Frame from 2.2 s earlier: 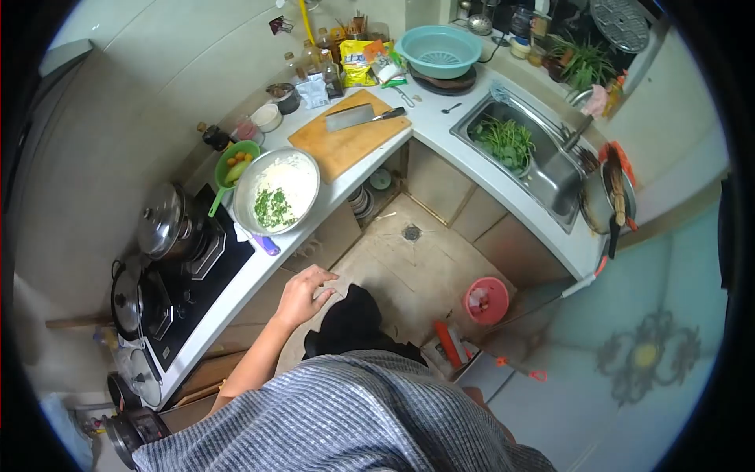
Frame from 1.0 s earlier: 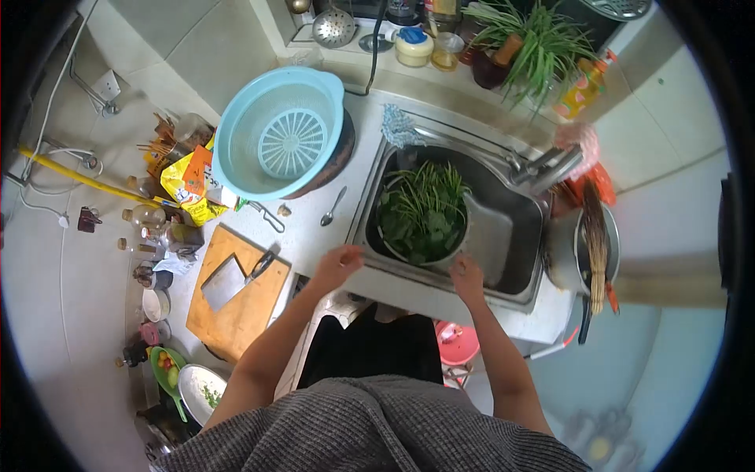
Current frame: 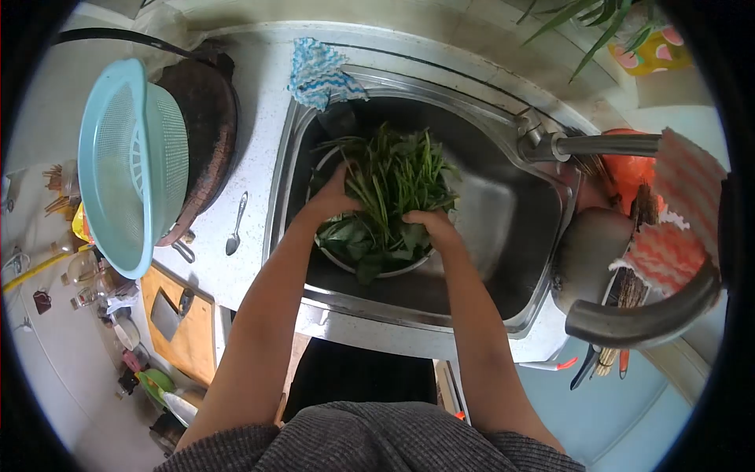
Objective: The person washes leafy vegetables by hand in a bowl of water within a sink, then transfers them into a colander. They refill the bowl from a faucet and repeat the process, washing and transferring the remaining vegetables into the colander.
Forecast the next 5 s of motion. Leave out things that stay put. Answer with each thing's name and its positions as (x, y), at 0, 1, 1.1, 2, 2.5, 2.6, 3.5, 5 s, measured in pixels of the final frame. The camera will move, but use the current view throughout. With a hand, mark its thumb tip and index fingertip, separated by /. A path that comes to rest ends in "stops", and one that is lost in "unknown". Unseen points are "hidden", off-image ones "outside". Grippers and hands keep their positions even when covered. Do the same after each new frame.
large bunch of leafy greens: (389, 201) (412, 208) (413, 203) (390, 228) (365, 224) (369, 226) (417, 288) (413, 274)
left hand: (368, 205)/(357, 166) (393, 253)/(383, 191) (408, 257)/(393, 188) (372, 239)/(365, 204) (352, 256)/(341, 218) (356, 264)/(344, 224) (343, 293)/(331, 216) (405, 280)/(404, 232)
right hand: (404, 215)/(407, 209) (420, 233)/(420, 203) (413, 224)/(411, 200) (338, 265)/(389, 216) (309, 318)/(375, 201) (307, 313)/(377, 202) (458, 357)/(484, 338) (481, 262)/(452, 247)

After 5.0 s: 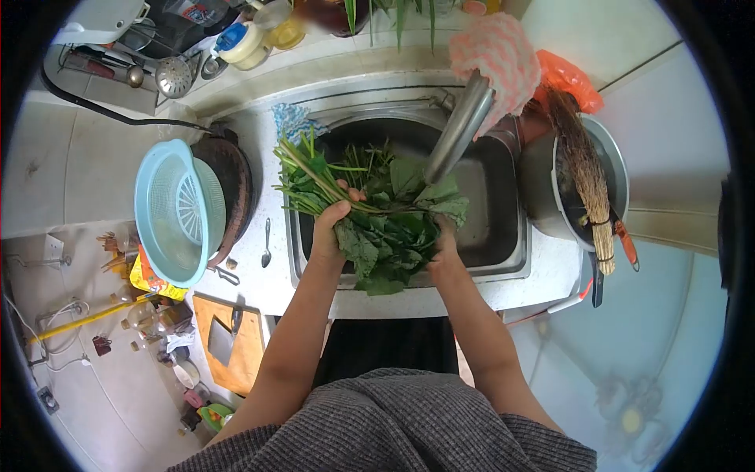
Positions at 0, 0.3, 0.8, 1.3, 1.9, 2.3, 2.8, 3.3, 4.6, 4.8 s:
light blue plastic colander: (178, 212) (178, 212) (178, 212) (178, 212) (178, 212) (178, 212) (177, 214) (321, 245) (410, 216) (419, 218)
large bunch of leafy greens: (372, 218) (376, 213) (353, 219) (326, 223) (333, 218) (318, 206) (322, 197) (247, 206) (381, 226) (391, 227)
left hand: (345, 204)/(344, 185) (349, 201)/(349, 185) (303, 208)/(305, 193) (280, 211)/(282, 200) (320, 202)/(327, 188) (319, 204)/(328, 192) (306, 213)/(315, 202) (278, 217)/(286, 205) (434, 257)/(413, 195) (400, 245)/(391, 204)
right hand: (434, 206)/(411, 205) (436, 208)/(413, 207) (430, 200)/(409, 208) (414, 179)/(405, 174) (322, 190)/(312, 177) (281, 246)/(261, 218) (196, 226)/(211, 224) (414, 307)/(406, 290) (440, 274)/(440, 261) (448, 279)/(444, 268)

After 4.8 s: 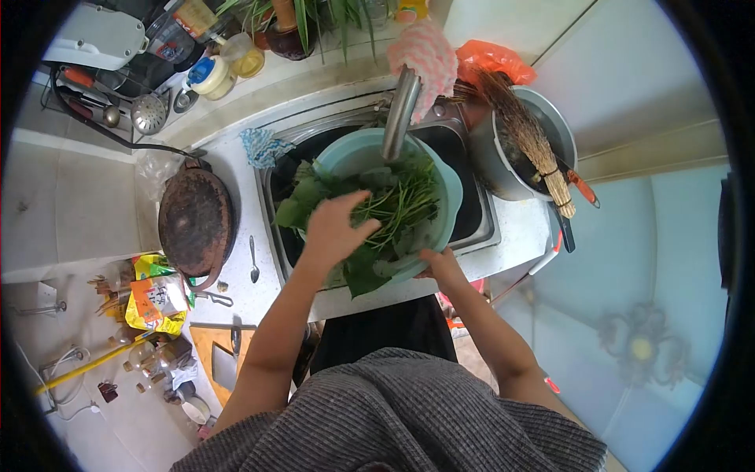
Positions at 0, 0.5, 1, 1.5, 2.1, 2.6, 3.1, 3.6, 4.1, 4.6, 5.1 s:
light blue plastic colander: (387, 205) (376, 218) (380, 213) (390, 204) (392, 205) (403, 216) (425, 219) (452, 217) (524, 175) (543, 133) (544, 135)
large bunch of leafy greens: (363, 217) (361, 230) (363, 221) (379, 215) (388, 218) (391, 226) (422, 234) (456, 229) (529, 192) (555, 146) (555, 150)
straw pot brush: (531, 142) (531, 142) (531, 142) (531, 142) (531, 142) (531, 142) (531, 142) (534, 125) hidden hidden hidden
left hand: (373, 223)/(360, 192) (375, 153)/(390, 135) (389, 187)/(390, 181) (334, 188)/(317, 173) (365, 213)/(351, 188) (339, 201)/(324, 173) (346, 257)/(360, 245) (374, 266)/(383, 252) (446, 208)/(451, 201) (493, 141)/(490, 143) (487, 124)/(492, 143)
right hand: (423, 252)/(418, 245) (418, 258)/(413, 251) (408, 258)/(403, 254) (424, 252)/(419, 242) (434, 254)/(427, 243) (448, 264)/(440, 257) (512, 256)/(504, 258) (561, 179)/(571, 155) (592, 194)/(604, 178) (581, 217)/(588, 200) (573, 218)/(581, 202)

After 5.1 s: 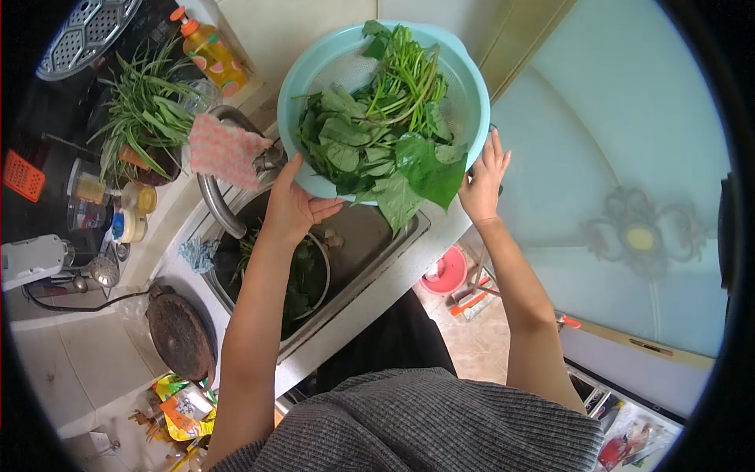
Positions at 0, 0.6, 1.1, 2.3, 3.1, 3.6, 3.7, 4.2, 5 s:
large bunch of leafy greens: (380, 127) (349, 144) stops
bunch of long-stemmed leafy greens: hidden (268, 274) (280, 266) (282, 270) (289, 264) (285, 270) (279, 269) (285, 264) (286, 268)
left hand: (297, 158)/(327, 162) (305, 287)/(296, 278) (291, 278)/(261, 277) (273, 279)/(275, 277) (285, 272)/(274, 273) (279, 266)/(270, 269) (279, 272)/(271, 270) stops
right hand: (469, 167)/(467, 146) (379, 281)/(365, 262) (291, 263)/(306, 253) (312, 260)/(315, 253) (299, 257)/(305, 246) (299, 263)/(305, 257) (292, 266)/(300, 257) (294, 254)/(306, 245) (294, 261)/(300, 248)

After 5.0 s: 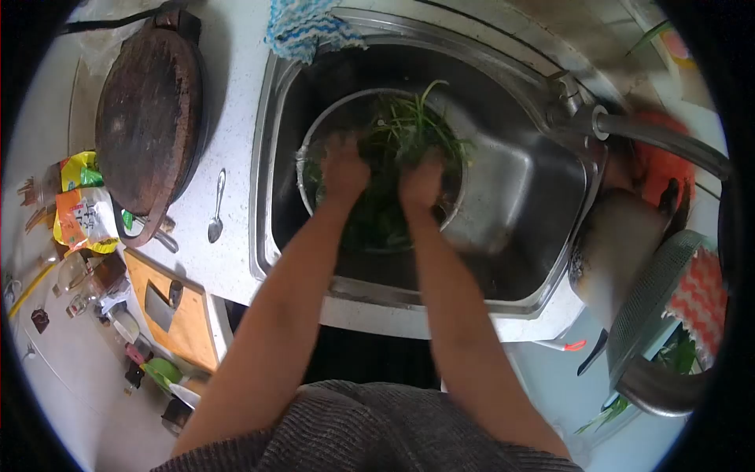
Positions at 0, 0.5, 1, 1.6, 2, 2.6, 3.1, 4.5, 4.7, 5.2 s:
bunch of long-stemmed leafy greens: (389, 171) (387, 177) (391, 164) (394, 160) (391, 164) (414, 167) (358, 176) (300, 243) (302, 254) (315, 259)
left hand: (370, 161)/(352, 137) (378, 153)/(355, 128) (363, 204)/(358, 164) (366, 176)/(343, 150) (394, 166)/(364, 150) (386, 174)/(352, 150) (386, 198)/(373, 175) (300, 373)/(282, 335) (311, 415)/(281, 378) (345, 432)/(327, 395)
right hand: (399, 164)/(418, 157) (405, 165)/(423, 144) (414, 204)/(436, 179) (417, 183)/(453, 157) (406, 176)/(420, 169) (406, 190)/(431, 164) (402, 239)/(413, 205) (497, 321)/(508, 310) (494, 401)/(531, 383) (487, 143)/(423, 114)

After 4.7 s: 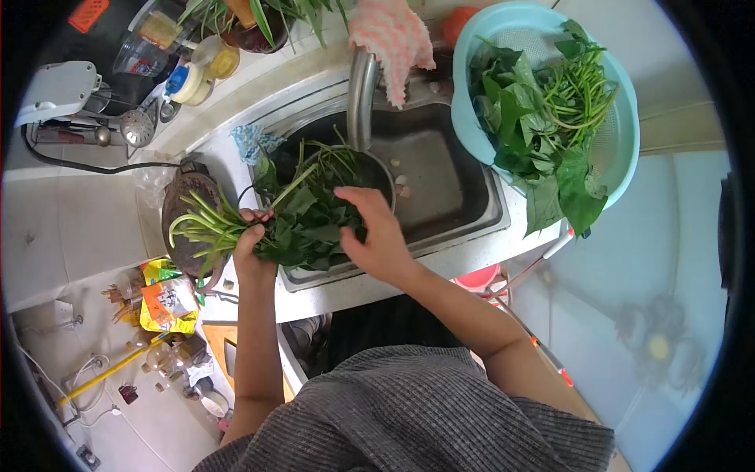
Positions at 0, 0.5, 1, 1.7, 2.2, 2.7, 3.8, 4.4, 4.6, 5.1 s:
bunch of long-stemmed leafy greens: (281, 227) (286, 226) (281, 212) (283, 198) (284, 211) (228, 252) (542, 117) stops
left hand: (259, 230)/(250, 218) (278, 244)/(268, 228) (278, 221)/(269, 208) (276, 203)/(268, 169) (277, 246)/(277, 188) (187, 269)/(187, 241) (252, 229)/(253, 210) (270, 228)/(271, 215) (277, 228)/(280, 217) (285, 229)/(287, 218)
right hand: (355, 219)/(350, 193) (309, 142)/(295, 150) (285, 180)/(293, 181) (283, 230)/(272, 179) (276, 230)/(271, 198) (226, 259)/(208, 216) (606, 60)/(591, 67) (627, 73)/(636, 83) (623, 94)/(641, 90) (594, 133)/(621, 102)

